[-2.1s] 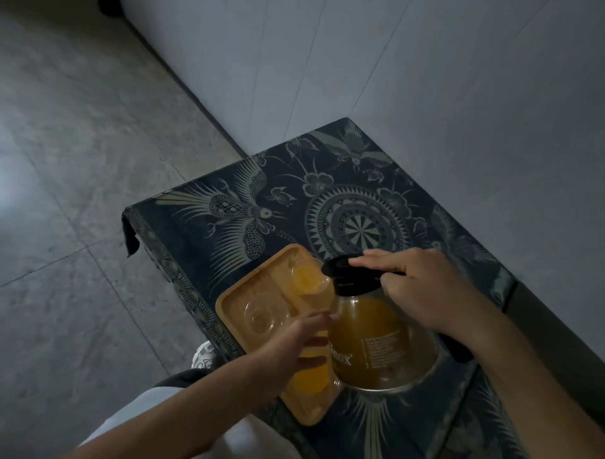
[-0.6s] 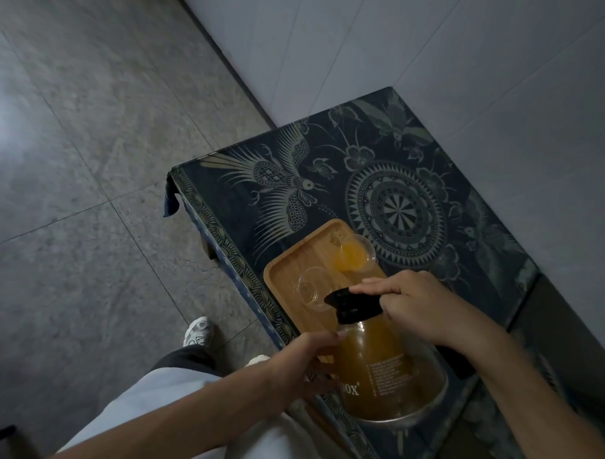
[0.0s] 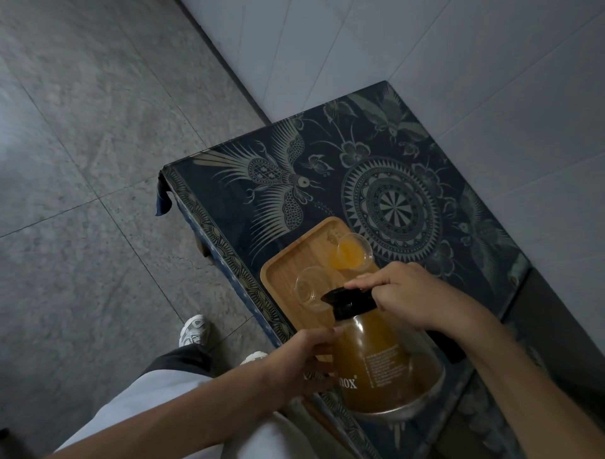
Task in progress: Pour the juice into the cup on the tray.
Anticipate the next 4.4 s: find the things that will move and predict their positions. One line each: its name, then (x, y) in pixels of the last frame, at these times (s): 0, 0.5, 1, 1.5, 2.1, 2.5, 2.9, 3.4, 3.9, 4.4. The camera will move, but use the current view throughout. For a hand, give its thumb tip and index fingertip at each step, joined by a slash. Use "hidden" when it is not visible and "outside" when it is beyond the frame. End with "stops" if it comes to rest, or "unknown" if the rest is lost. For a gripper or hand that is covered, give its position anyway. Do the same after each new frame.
glass juice pot with black lid and handle: (386, 358) (388, 356) (386, 353) (385, 350) (378, 344) (379, 343) (380, 346) stops
left hand: (342, 332)/(349, 343) (343, 330)/(348, 344) (341, 328)/(348, 344) (338, 324)/(345, 342) (332, 321)/(341, 336) (334, 320)/(344, 336) (333, 322)/(344, 339) (332, 325)/(344, 340) (339, 324)/(348, 341) (338, 326)/(349, 341)
right hand: (378, 296)/(334, 287) (380, 291)/(334, 284) (377, 288)/(334, 282) (375, 283)/(332, 278) (369, 279)/(325, 272) (372, 277)/(329, 270) (370, 278)/(329, 273) (371, 282)/(327, 277) stops

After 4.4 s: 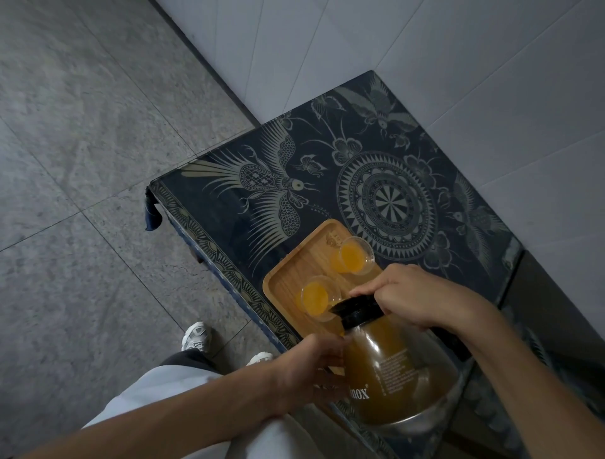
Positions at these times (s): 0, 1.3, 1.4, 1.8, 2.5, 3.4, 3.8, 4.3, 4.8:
glass juice pot with black lid and handle: (397, 365) (392, 371) (393, 374) (408, 368) (511, 408) (471, 399) (463, 400) (457, 403) (455, 410)
left hand: (351, 342)/(362, 356) (353, 342)/(352, 338) (358, 345)/(354, 336) (384, 333)/(387, 328) (530, 397)/(500, 363) (476, 423)/(470, 364) (468, 425)/(463, 365) (452, 428)/(458, 371) (436, 423)/(461, 370)
right hand: (384, 295)/(340, 295) (393, 310)/(353, 288) (400, 316)/(359, 291) (455, 347)/(437, 298) (588, 433)/outside (516, 436)/(539, 411) (511, 440)/(520, 411) (488, 450)/(511, 425) (468, 448)/(519, 445)

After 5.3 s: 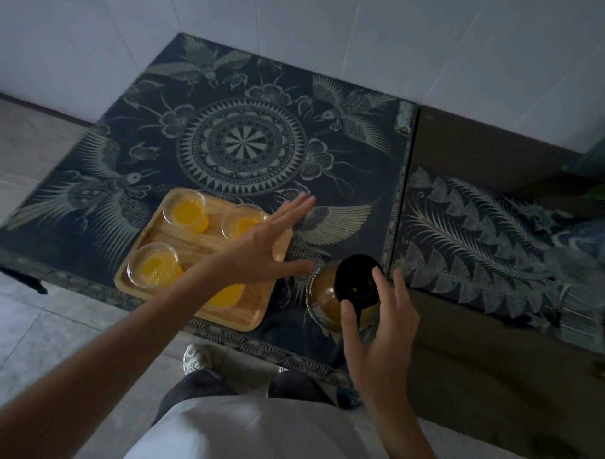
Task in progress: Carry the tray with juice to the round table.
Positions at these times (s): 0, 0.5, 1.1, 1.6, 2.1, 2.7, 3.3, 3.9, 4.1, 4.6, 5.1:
wooden tray with four plastic cups: (203, 257) (203, 257) (211, 259) (219, 262) (221, 262) (216, 259) (203, 252) (165, 234) (146, 238) (85, 280) outside
left hand: (311, 267)/(312, 196) (129, 173)/(125, 140) (147, 230)/(149, 223) (155, 235)/(145, 235) (148, 229)/(144, 233) (144, 225)/(142, 229) (120, 220)/(120, 224) (56, 212)/(56, 211) (26, 232)/(24, 227) outside outside
right hand: (349, 302)/(375, 271) (292, 232)/(311, 201) (275, 263)/(296, 248) (271, 267)/(287, 261) (268, 268)/(285, 261) (265, 264)/(282, 258) (260, 253)/(278, 242) (230, 217)/(243, 202) (208, 204)/(219, 193) (132, 211)/(136, 202) outside

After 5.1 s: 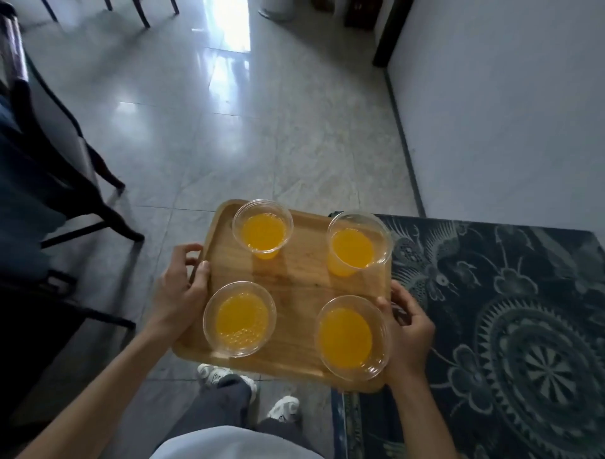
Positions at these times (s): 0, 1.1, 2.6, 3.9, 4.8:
wooden tray with four plastic cups: (291, 292) (27, 190) outside outside outside
left hand: (206, 261)/(201, 247) outside outside outside outside
right hand: (380, 297)/(389, 281) (109, 147)/(110, 126) outside outside outside

